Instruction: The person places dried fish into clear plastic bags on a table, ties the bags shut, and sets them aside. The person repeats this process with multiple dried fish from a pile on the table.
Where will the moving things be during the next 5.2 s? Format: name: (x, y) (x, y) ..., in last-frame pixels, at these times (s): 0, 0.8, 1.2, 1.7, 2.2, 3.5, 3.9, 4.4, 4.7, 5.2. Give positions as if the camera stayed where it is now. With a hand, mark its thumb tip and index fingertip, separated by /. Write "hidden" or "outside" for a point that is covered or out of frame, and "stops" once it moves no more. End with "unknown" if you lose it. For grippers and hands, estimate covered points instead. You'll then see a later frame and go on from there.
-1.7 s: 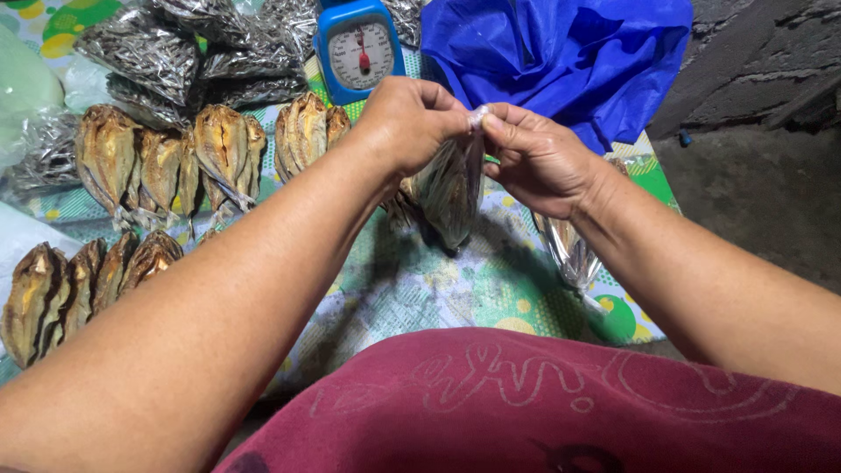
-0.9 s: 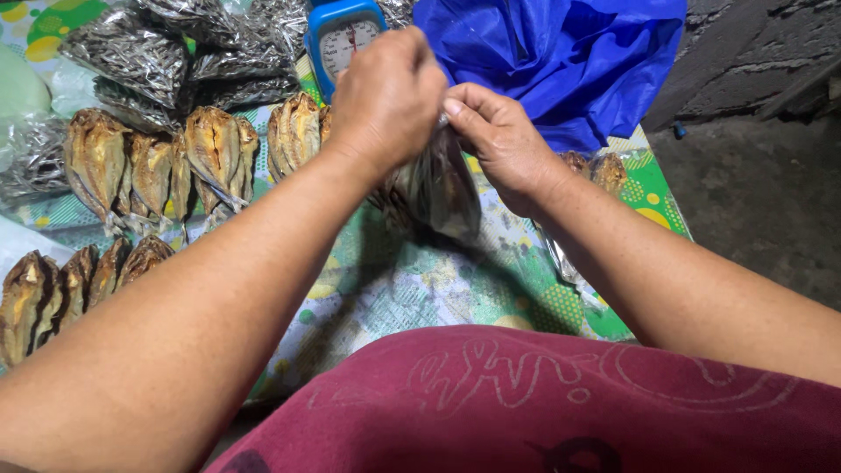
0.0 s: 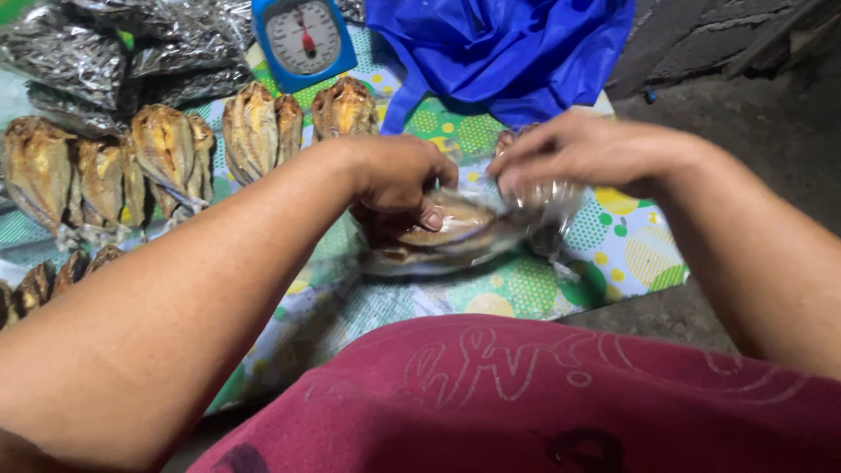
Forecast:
clear bag of dried fish: (440, 234) (503, 161) (469, 158) (470, 134) stops
clear plastic bag: hidden outside outside outside outside (101, 157) (275, 183) (269, 200) (266, 203) (257, 213)
clear plastic bag: hidden hidden hidden hidden hidden (148, 148) (312, 168) (419, 230) (409, 229) (398, 239)
clear plastic bag: hidden hidden hidden hidden hidden (96, 230) outside outside (65, 279) outside
left hand: (435, 233)/(454, 192) (277, 199)/(273, 180) (12, 211)/(19, 207) outside outside (132, 2)/(128, 10) (269, 83)/(266, 70) (250, 132)/(242, 148) (101, 212)/outside outside
right hand: (512, 187)/(498, 174) (500, 170)/(513, 177) (462, 170)/(495, 109) (333, 232)/(323, 176) (342, 261)/(334, 221) (185, 192)/(203, 72) (327, 106)/(316, 116) (377, 173)/(371, 167) (358, 164)/(357, 165) (341, 167)/(337, 175)

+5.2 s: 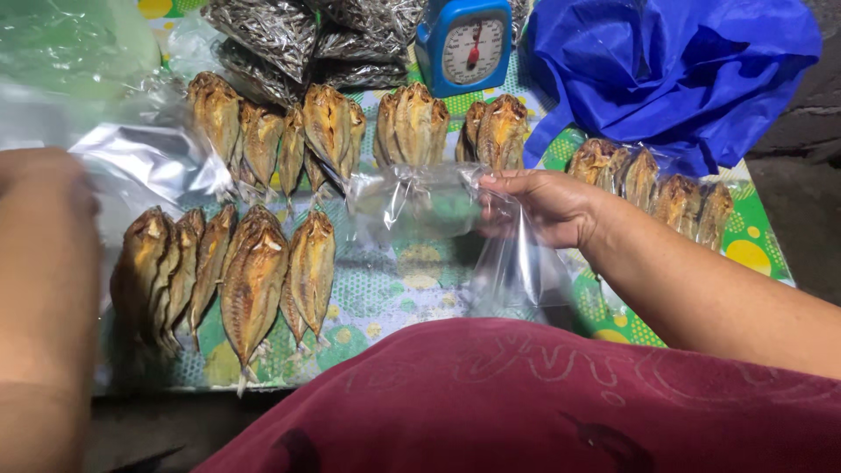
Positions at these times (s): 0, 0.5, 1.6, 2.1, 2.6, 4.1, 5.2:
clear plastic bag: (420, 204) (411, 207) (481, 224) (515, 233) (485, 220) (496, 260) (461, 251)
clear plastic bag: (522, 256) (517, 256) (602, 176) (567, 107) (636, 140) (629, 106) (629, 106)
clear plastic bag: (138, 164) (102, 183) stops
left hand: (156, 166)/(118, 157) (353, 107)/(322, 102) (482, 136)/(460, 94) (521, 134)/(525, 137) (424, 125)/(427, 129) (544, 154)/(514, 166) (470, 194)/(450, 173)
right hand: (486, 179)/(477, 185) (492, 172)/(484, 177) (621, 146)/(601, 163) (569, 166)/(536, 171) (653, 132)/(657, 130) (519, 142)/(504, 159) (483, 192)/(439, 153)

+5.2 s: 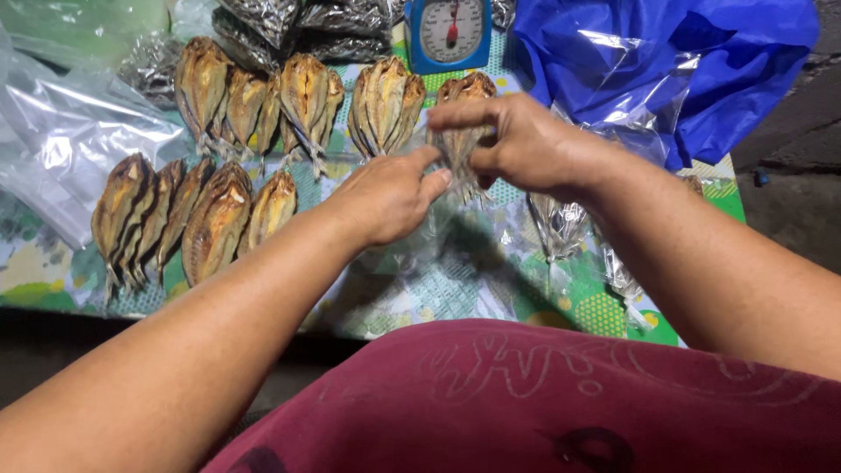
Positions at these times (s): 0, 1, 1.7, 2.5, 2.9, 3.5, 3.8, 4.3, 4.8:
clear plastic bag: (440, 217) (488, 199) (488, 183) (459, 214) (464, 195) (456, 203) (455, 206) (474, 208) (494, 206)
large split dried fish: (217, 223) (226, 211) (294, 197) (423, 212) (468, 184) (492, 189) stops
split dried fish: (273, 208) (273, 208) (273, 208) (273, 208) (273, 208) (288, 217) (280, 217) (385, 231) (492, 210)
left hand: (459, 164)/(442, 143) (241, 240)/(185, 218) (278, 212)/(290, 212) (422, 213)/(432, 207) (436, 218)/(429, 191) (302, 268)/(262, 243) (278, 246)/(266, 241) (395, 231)/(398, 227) (453, 197)/(468, 210)
right hand: (473, 164)/(432, 121) (534, 142)/(567, 94) (460, 211)/(441, 189) (433, 236)/(393, 174) (408, 237)/(372, 175) (422, 235)/(405, 180) (418, 239)/(406, 182) (407, 244)/(387, 181) (432, 237)/(410, 174)

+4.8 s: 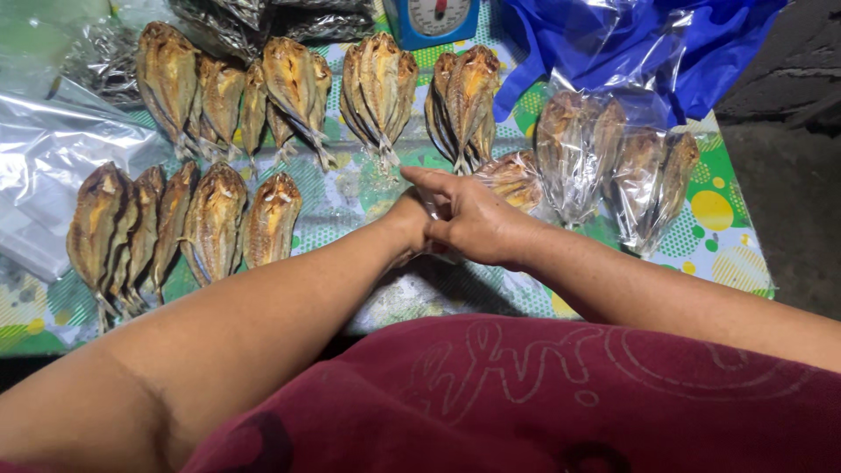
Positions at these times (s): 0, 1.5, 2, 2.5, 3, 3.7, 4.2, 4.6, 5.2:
clear plastic bag: (493, 194) (419, 181) (418, 176) (421, 178) (433, 175) (431, 191) (440, 175) stops
split dried fish: (213, 221) (213, 221) (194, 235) (274, 234) (352, 200) (426, 201) (438, 185) (436, 185) (446, 189)
left hand: (445, 186)/(461, 198) (247, 210)/(229, 206) (240, 269)/(189, 240) (272, 243)/(265, 242) (350, 200)/(349, 203) (386, 204)/(392, 201) (393, 182)/(388, 179) (405, 197)/(400, 192) (297, 200)/(293, 195)
right hand: (432, 232)/(402, 168) (454, 211)/(440, 184) (334, 193)/(320, 136) (321, 188)/(349, 136) (346, 189)/(333, 169) (459, 236)/(476, 168) (482, 206)/(488, 153) (467, 210)/(477, 157) (465, 208)/(471, 159)

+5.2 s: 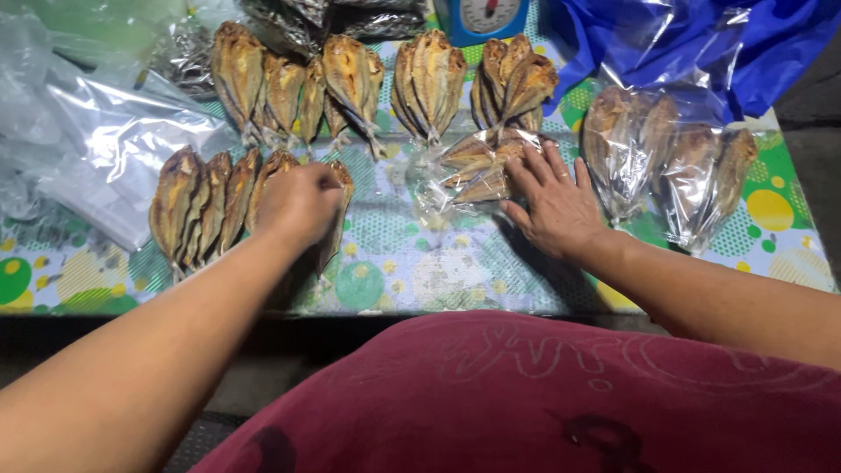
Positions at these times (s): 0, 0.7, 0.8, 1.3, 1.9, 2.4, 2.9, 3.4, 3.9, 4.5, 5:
clear plastic bag: (480, 173) (474, 172) (474, 172) (479, 156) (501, 144) (520, 154) (502, 161) (510, 158) (493, 161) (477, 161) (490, 156)
split dried fish: (334, 210) (344, 204) (349, 201) (347, 184) (432, 185) (485, 163) (488, 165) (492, 168) (493, 175) hidden hidden
split dried fish: (272, 181) (272, 181) (272, 181) (272, 181) (272, 181) (272, 181) (272, 181) (272, 181) (272, 181) (272, 181) (252, 209)
left hand: (337, 193)/(334, 188) (329, 233)/(306, 198) (340, 240)/(308, 201) (329, 196)/(325, 181) (403, 189)/(404, 184) (448, 168)/(454, 166) (451, 202)/(455, 202) (452, 209)/(446, 192) (456, 185)/(437, 178) (324, 184)/(319, 180) (272, 236)/(209, 220)
right hand: (502, 206)/(510, 157) (485, 212)/(478, 164) (494, 200)/(478, 159) (508, 178)/(488, 138) (459, 183)/(470, 182) (482, 186)/(488, 188) (457, 195)/(464, 205) (452, 191)/(456, 206) (527, 189)/(539, 153) (503, 168)/(507, 132) (422, 176)/(418, 166)

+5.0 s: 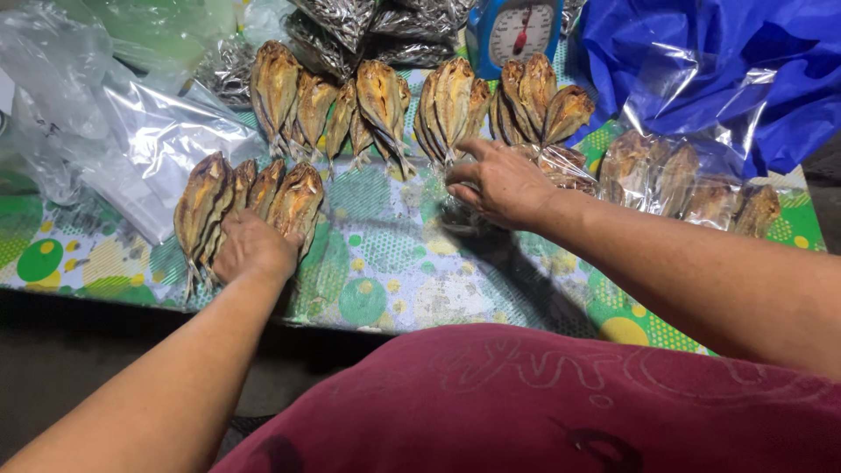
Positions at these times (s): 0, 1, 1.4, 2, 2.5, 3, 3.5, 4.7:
clear plastic bag: (519, 177) (512, 178) (512, 185) (527, 192) (520, 191) (552, 177) (558, 179) (527, 177)
split dried fish: (296, 206) (329, 190) (431, 208) (450, 216) (446, 211) (502, 183) (522, 186) hidden
split dried fish: hidden (330, 194) (330, 194) (330, 194) (330, 194) (330, 194) (330, 194) (351, 213)
left hand: (300, 237)/(242, 216) (319, 219)/(298, 209) (388, 221)/(378, 213) (402, 233)/(390, 224) (391, 229)/(390, 223) (462, 192)/(469, 190) (465, 198)/(467, 201) (338, 241)/(321, 235)
right hand: (452, 191)/(447, 181) (494, 183)/(484, 158) (534, 203)/(531, 159) (559, 223)/(555, 184) (551, 221)/(560, 172) (486, 197)/(494, 195) (492, 194)/(504, 203) (501, 210)/(492, 189)

